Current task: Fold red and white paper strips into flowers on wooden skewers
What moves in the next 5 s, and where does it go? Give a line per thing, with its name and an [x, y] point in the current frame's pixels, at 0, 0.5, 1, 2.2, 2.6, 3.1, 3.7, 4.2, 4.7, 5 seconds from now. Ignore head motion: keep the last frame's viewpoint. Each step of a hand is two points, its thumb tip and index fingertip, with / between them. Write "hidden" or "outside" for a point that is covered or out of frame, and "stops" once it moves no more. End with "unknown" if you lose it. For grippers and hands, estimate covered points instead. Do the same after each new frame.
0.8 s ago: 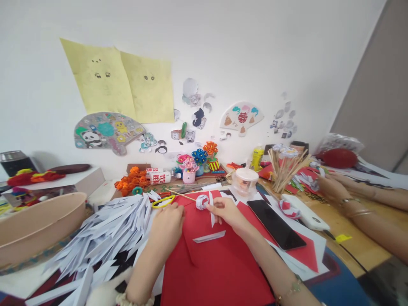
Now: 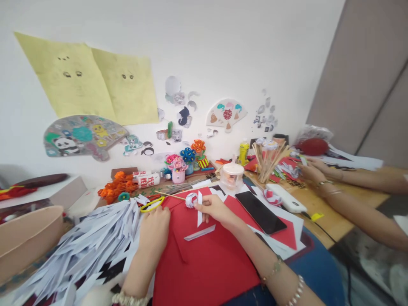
folded white paper strip: [200, 209] [194, 209] [191, 212] [192, 213] [194, 214] [195, 208] [198, 201] [205, 191] [209, 191] [195, 204]
folded white paper strip: [200, 233] [200, 233] [200, 233] [200, 233] [200, 233] [200, 233] [200, 233] [202, 223] [185, 208] [186, 200]
left hand: [162, 217]/[166, 219] [163, 209]/[167, 208] [187, 207]/[189, 206] [193, 209]/[191, 209] [192, 208]/[192, 210] [179, 234]/[171, 243] [183, 223]/[182, 222] [190, 225]/[193, 231] [176, 216]/[178, 221] [184, 206]/[186, 210]
right hand: [193, 206]/[195, 212] [191, 210]/[189, 210] [190, 215]/[195, 210] [190, 217]/[193, 218] [190, 220]/[194, 219] [191, 213]/[197, 214] [194, 202]/[200, 207] [201, 191]/[206, 198] [205, 189]/[210, 196] [190, 205]/[197, 209]

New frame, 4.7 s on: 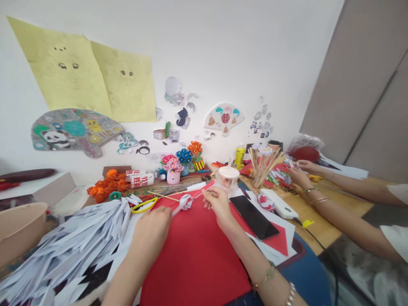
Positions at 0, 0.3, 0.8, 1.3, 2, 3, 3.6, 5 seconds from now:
folded white paper strip: [203, 192] [189, 205] [188, 207] [187, 207] [188, 207] [183, 215] [185, 211] [183, 216]
folded white paper strip: [179, 208] [180, 201] [181, 202] [179, 206] [178, 211] [173, 221] [182, 214] [178, 218]
left hand: [169, 216]/[171, 222] [178, 207]/[179, 210] [181, 207]/[183, 211] [183, 210]/[184, 217] [166, 214]/[159, 223] [186, 216]/[185, 218] [187, 215]/[183, 218] [181, 216]/[182, 220]
right hand: [200, 190]/[204, 198] [184, 206]/[190, 210] [184, 210]/[190, 213] [183, 211]/[188, 213] [184, 211]/[187, 213] [181, 218]/[181, 220] [184, 216]/[183, 215] [181, 219]/[187, 221]

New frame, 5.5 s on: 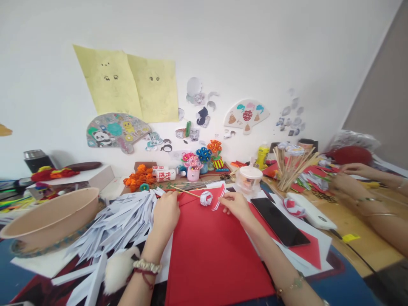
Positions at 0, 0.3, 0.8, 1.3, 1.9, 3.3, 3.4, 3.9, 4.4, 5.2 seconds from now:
folded white paper strip: [219, 199] [217, 201] [213, 200] [211, 204] [206, 205] [206, 206] [205, 206] stops
folded white paper strip: [217, 200] [215, 202] [211, 201] [209, 205] [205, 206] [204, 207] stops
folded red paper strip: [218, 197] [216, 200] [212, 199] [211, 203] [206, 204] [205, 206] [205, 206] stops
folded white paper strip: hidden hidden hidden hidden [186, 196] [201, 207] stops
left hand: [175, 203]/[180, 198] [182, 205]/[182, 206] [164, 201]/[166, 203] [155, 207]/[156, 208] [184, 189]/[184, 196] [206, 201]/[205, 205] [206, 201]/[204, 205] [207, 202]/[205, 205] [208, 202]/[206, 205] [210, 204]/[206, 207]
right hand: [218, 199]/[219, 202] [214, 200]/[218, 204] [211, 203]/[214, 206] [210, 205]/[213, 208] [203, 205]/[205, 210] [203, 207]/[206, 210] [203, 208]/[206, 211] stops

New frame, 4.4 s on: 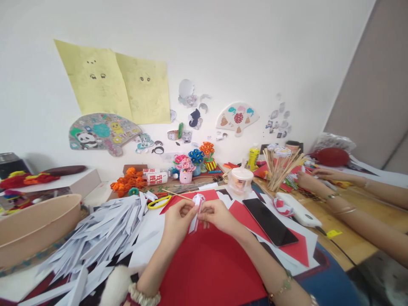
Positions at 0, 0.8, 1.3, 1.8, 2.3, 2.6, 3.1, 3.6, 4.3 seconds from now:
folded white paper strip: [198, 213] [199, 213] [198, 212] [200, 218] [200, 210] [200, 209] [213, 206] [212, 213] [206, 216]
folded white paper strip: [196, 213] [196, 214] [194, 213] [197, 220] [197, 211] [197, 210] [212, 206] [213, 214] [214, 214]
folded red paper strip: [197, 213] [197, 214] [196, 213] [198, 217] [198, 209] [198, 207] [213, 205] [213, 212] [214, 213]
folded white paper strip: [194, 212] [195, 213] [194, 212] [196, 220] [197, 213] [197, 212] [212, 208] [213, 215] [214, 216]
folded red paper strip: hidden hidden hidden hidden hidden hidden [175, 217] [175, 217] [223, 192]
left hand: [200, 206]/[198, 209] [202, 208]/[198, 211] [199, 205]/[197, 209] [197, 202]/[193, 207] [193, 199]/[188, 209] [191, 198]/[188, 206] [167, 195]/[167, 197] [168, 199]/[170, 201] [171, 209]/[172, 213]
right hand: [194, 216]/[198, 219] [195, 215]/[198, 218] [193, 215]/[195, 217] [192, 224]/[198, 223] [196, 210]/[195, 214] [196, 209]/[198, 213] [219, 209]/[215, 208] [220, 211]/[214, 211] [224, 190]/[219, 189]

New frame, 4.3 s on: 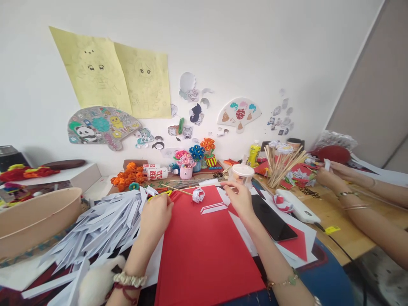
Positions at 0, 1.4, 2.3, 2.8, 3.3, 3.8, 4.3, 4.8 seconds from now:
folded red paper strip: [224, 187] [218, 184] [201, 200] [198, 206] [201, 200] [202, 197] [199, 204] [198, 203]
folded white paper strip: hidden hidden [174, 207] [197, 208] [201, 201] [199, 193] [206, 200] [205, 208]
left hand: [172, 204]/[173, 208] [152, 219]/[156, 220] [175, 203]/[174, 208] [199, 201]/[198, 206] [200, 214]/[203, 203] [198, 206]/[200, 204] [202, 213]/[205, 214] [196, 206]/[197, 207]
right hand: [225, 186]/[219, 185] [218, 185]/[219, 184] [204, 197]/[202, 196] [200, 206]/[197, 205] [202, 201]/[199, 198] [205, 196]/[205, 197] [208, 194]/[202, 200] [204, 200]/[199, 196]

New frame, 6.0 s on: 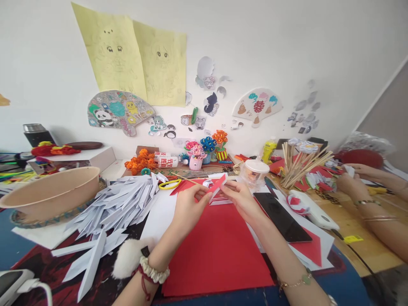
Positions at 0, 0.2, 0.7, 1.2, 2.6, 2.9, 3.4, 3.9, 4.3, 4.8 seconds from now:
folded red paper strip: [217, 184] [216, 184] [214, 193] [216, 195] [215, 188] [216, 187] [228, 181] [237, 178] [222, 187] [225, 184]
folded white paper strip: [218, 189] [216, 190] [212, 197] [215, 198] [215, 188] [214, 190] [226, 182] [236, 178] [220, 189] [222, 185]
folded white paper strip: hidden hidden hidden hidden hidden hidden hidden [152, 179] [176, 162] [219, 187]
left hand: [210, 194]/[212, 196] [207, 193]/[208, 195] [206, 197]/[209, 202] [208, 202]/[208, 207] [207, 193]/[208, 201] [206, 196]/[207, 205] [165, 185]/[167, 189] [150, 190]/[155, 194] [173, 179]/[173, 184] [209, 200]/[209, 207]
right hand: [221, 186]/[216, 184] [220, 186]/[215, 183] [214, 190]/[212, 188] [215, 190]/[214, 187] [217, 185]/[214, 181] [218, 186]/[214, 180] [230, 179]/[231, 177] [241, 176]/[245, 176] [227, 181]/[228, 179] [226, 181]/[224, 179]

